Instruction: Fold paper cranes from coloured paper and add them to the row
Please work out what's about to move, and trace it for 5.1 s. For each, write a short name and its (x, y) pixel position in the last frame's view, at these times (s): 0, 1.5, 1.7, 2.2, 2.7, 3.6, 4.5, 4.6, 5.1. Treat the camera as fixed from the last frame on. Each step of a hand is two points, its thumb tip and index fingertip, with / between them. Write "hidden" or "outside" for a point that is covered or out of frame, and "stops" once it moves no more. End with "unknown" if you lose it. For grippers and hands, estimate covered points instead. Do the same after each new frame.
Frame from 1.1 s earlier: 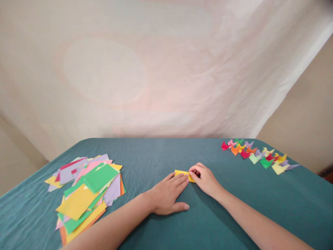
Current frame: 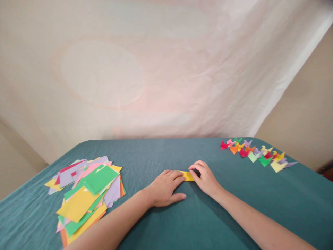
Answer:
left hand: (187, 199)/(189, 181) (186, 198)/(188, 181) (186, 198)/(190, 183) (187, 196)/(189, 182) (182, 187)/(179, 185) (180, 189)/(175, 188) (177, 180)/(180, 177) (177, 180)/(180, 175) (177, 180)/(182, 170)
right hand: (193, 172)/(189, 172) (197, 184)/(198, 187) (197, 181)/(194, 183) (191, 183)/(188, 183) (191, 183)/(190, 184) (196, 183)/(195, 186) (189, 181)/(187, 171) (189, 181)/(187, 172) (190, 181)/(184, 175)

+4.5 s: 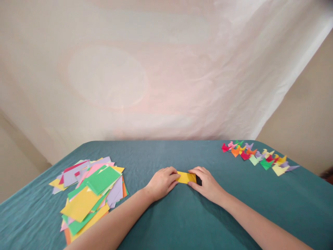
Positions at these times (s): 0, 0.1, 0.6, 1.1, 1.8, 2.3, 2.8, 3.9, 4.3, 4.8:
left hand: (179, 182)/(181, 179) (179, 182)/(181, 177) (179, 182)/(184, 172) (178, 181)/(183, 176) (177, 180)/(184, 179) (177, 180)/(182, 181) (176, 179)/(179, 181) (177, 186)/(182, 187) (180, 184)/(181, 188) (180, 181)/(184, 171)
right hand: (191, 183)/(189, 173) (190, 183)/(188, 174) (191, 183)/(186, 177) (193, 180)/(187, 179) (194, 179)/(186, 180) (194, 179)/(187, 180) (194, 177)/(192, 185) (199, 183)/(193, 186) (197, 184)/(198, 190) (195, 177)/(195, 182)

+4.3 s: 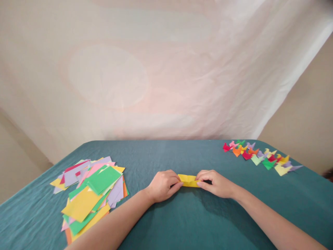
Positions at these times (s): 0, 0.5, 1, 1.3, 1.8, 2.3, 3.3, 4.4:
left hand: (181, 184)/(182, 188) (181, 181)/(186, 171) (198, 213)/(196, 185) stops
right hand: (198, 184)/(199, 190) (196, 176)/(196, 182) (196, 177)/(197, 182) (196, 177)/(194, 176) (195, 178)/(193, 178) (195, 179)/(188, 175) (194, 179)/(190, 177) (203, 178)/(192, 178)

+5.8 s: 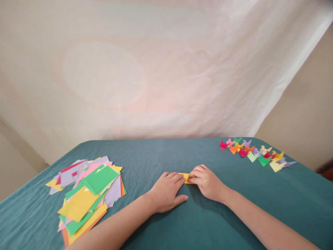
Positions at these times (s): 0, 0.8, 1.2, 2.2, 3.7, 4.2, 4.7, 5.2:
left hand: (190, 199)/(189, 181) (190, 201)/(189, 183) (190, 202)/(188, 182) (191, 202)/(188, 186) (179, 182)/(176, 171) (176, 180)/(179, 172) (178, 177)/(182, 177) (178, 179)/(184, 181)
right hand: (193, 181)/(186, 183) (196, 187)/(191, 190) (207, 189)/(198, 191) (194, 187)/(189, 184) (188, 182)/(187, 173) (189, 178)/(187, 177) (191, 178)/(185, 177) (191, 180)/(186, 179)

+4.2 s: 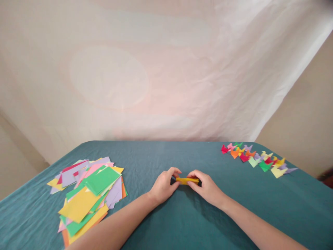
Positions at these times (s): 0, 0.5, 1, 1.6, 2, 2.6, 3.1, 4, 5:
yellow folded origami paper: (186, 181) (184, 179) (186, 182) (188, 181) (191, 174) (189, 176) (188, 182) (187, 176) (186, 176)
left hand: (178, 183)/(180, 175) (180, 180)/(184, 180) (180, 182)/(185, 184) (178, 173)/(181, 170) (185, 181)/(183, 166) (186, 174)/(186, 167) stops
right hand: (190, 181)/(188, 180) (193, 181)/(187, 180) (193, 183)/(187, 182) (191, 178)/(192, 189) (195, 172)/(189, 176) (196, 171)/(192, 170) (196, 177)/(192, 170) (195, 174)/(192, 169) (193, 179)/(190, 169)

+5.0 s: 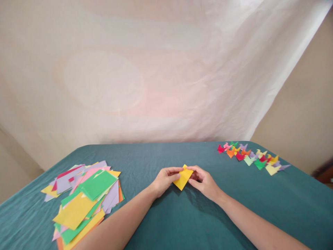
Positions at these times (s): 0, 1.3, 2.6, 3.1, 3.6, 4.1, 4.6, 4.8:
right hand: (190, 180)/(187, 170) (192, 175)/(187, 175) (190, 180)/(189, 176) stops

